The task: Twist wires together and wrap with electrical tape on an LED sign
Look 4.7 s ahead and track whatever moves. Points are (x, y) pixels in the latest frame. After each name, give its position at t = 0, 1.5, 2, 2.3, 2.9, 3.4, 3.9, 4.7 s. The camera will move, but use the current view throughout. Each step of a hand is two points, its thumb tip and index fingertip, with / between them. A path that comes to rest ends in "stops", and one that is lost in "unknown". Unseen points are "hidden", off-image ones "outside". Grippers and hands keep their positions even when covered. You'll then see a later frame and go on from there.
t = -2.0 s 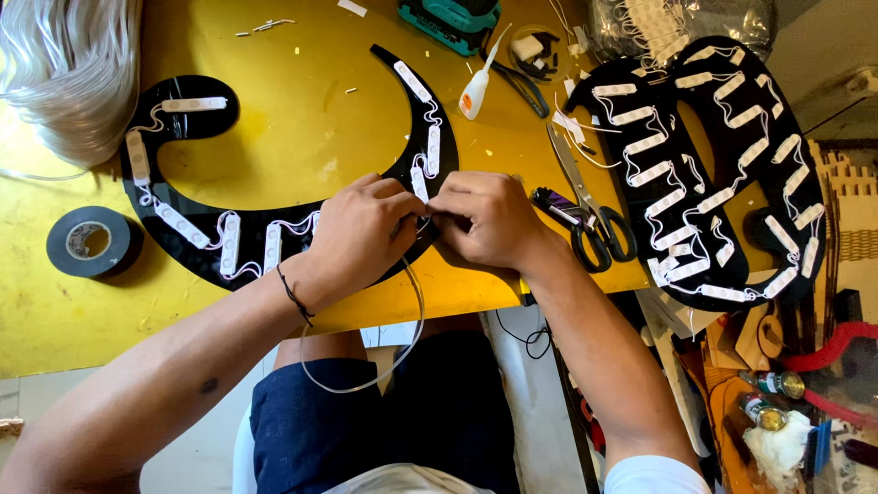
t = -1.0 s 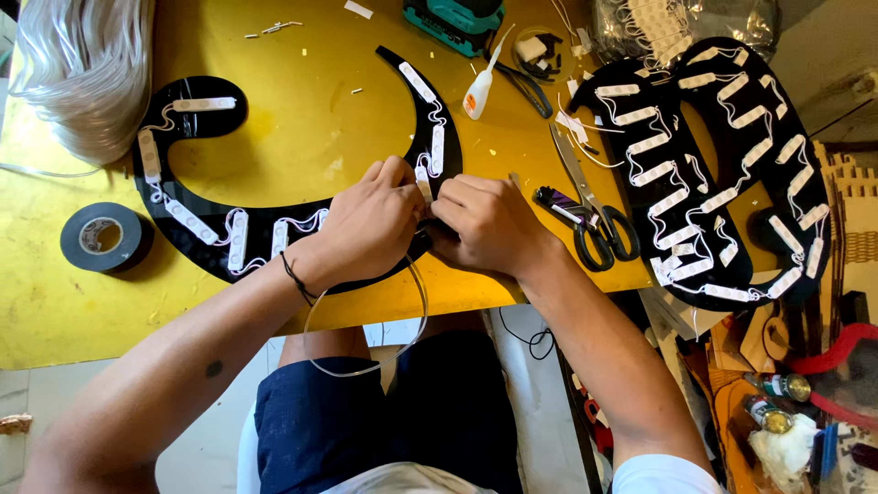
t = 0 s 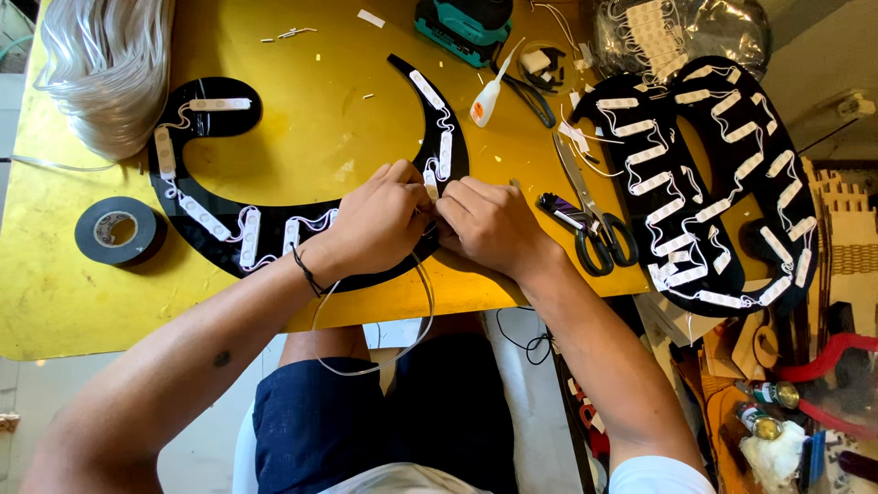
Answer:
left hand: (425, 213)/(417, 218) (422, 218)/(415, 217) (421, 218)/(415, 217) (423, 219)/(416, 216) (421, 218)/(431, 181) (425, 219)/(440, 188) (424, 220)/(437, 176) (424, 221)/(437, 173)
right hand: (433, 210)/(451, 219) (450, 205)/(453, 206) (441, 218)/(442, 216) (435, 221)/(441, 218) (444, 213)/(449, 214) (442, 222)/(452, 221) (428, 225)/(450, 220) (447, 211)/(451, 212)

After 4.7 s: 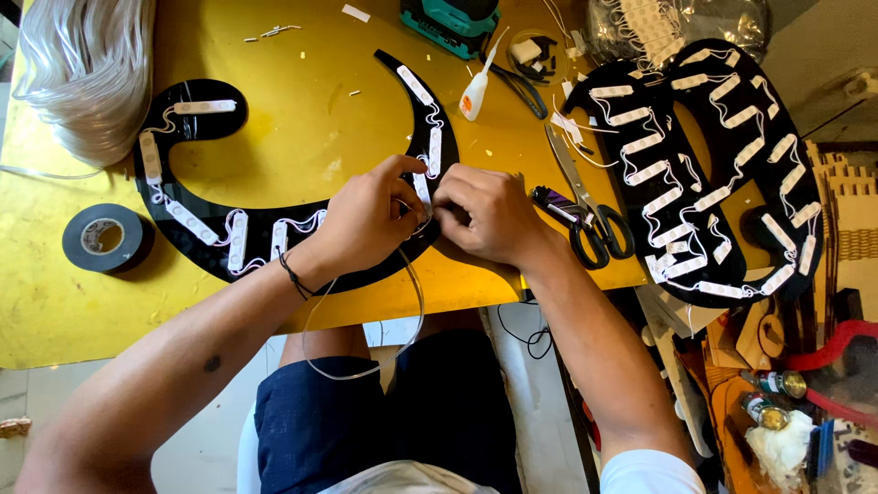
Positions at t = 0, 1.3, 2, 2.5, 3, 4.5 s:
left hand: (414, 218)/(425, 169) (412, 221)/(422, 175) (420, 211)/(425, 189) (413, 203)/(421, 184) (413, 201)/(413, 174) (413, 222)/(412, 222)

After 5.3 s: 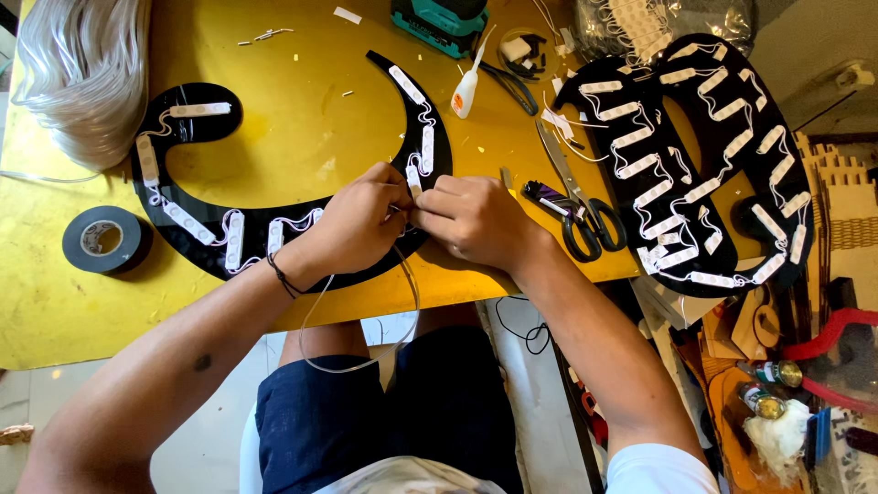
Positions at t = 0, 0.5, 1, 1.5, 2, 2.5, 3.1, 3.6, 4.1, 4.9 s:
left hand: (404, 217)/(406, 217) (405, 220)/(404, 216) (405, 220)/(405, 218) (404, 220)/(405, 219) (405, 224)/(406, 218) (407, 222)/(405, 215) (406, 221)/(409, 217) (405, 225)/(399, 221) (405, 227)/(411, 189) (406, 223)/(417, 174)
right hand: (410, 213)/(424, 223) (414, 203)/(427, 205) (410, 215)/(418, 220) (409, 210)/(421, 217) (412, 205)/(417, 210) (421, 199)/(427, 202) (415, 218)/(423, 225) (404, 209)/(421, 215) (411, 200)/(414, 205) (415, 199)/(419, 205)

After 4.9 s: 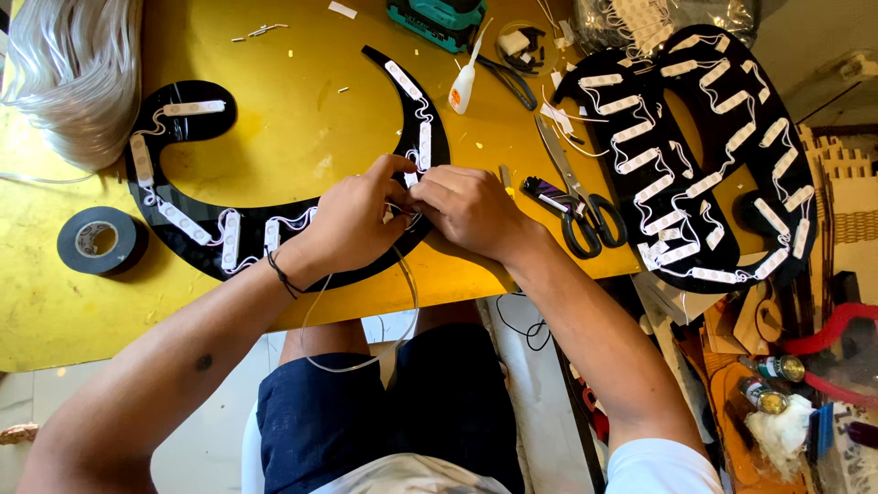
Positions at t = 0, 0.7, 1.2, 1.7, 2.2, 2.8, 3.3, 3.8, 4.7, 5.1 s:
left hand: (402, 220)/(413, 170) (399, 218)/(408, 163) (401, 221)/(409, 166) (399, 220)/(409, 166) (406, 217)/(414, 192) (408, 215)/(409, 213) (406, 219)/(406, 215) stops
right hand: (411, 196)/(416, 202) (409, 218)/(430, 217) (412, 220)/(431, 220) (424, 196)/(427, 201) (416, 204)/(426, 209) (423, 204)/(415, 207) (408, 200)/(433, 211) (422, 203)/(421, 205) (407, 188)/(428, 203) (416, 205)/(412, 205)

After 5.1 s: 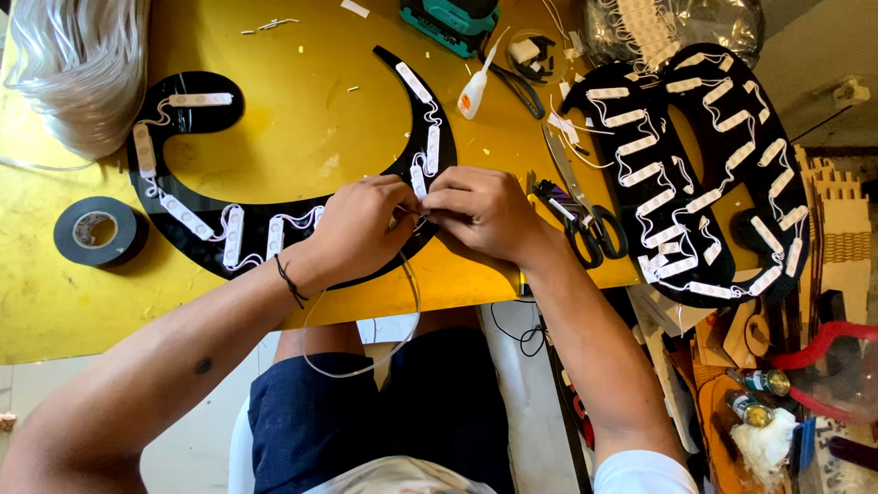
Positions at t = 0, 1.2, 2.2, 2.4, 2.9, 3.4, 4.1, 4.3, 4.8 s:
right hand: (425, 209)/(422, 209) (426, 189)/(433, 198) (428, 218)/(425, 218) (432, 211)/(431, 209) (427, 215)/(431, 217) (422, 213)/(441, 223) (421, 201)/(431, 206) (420, 200)/(429, 206) (423, 210)/(423, 214)

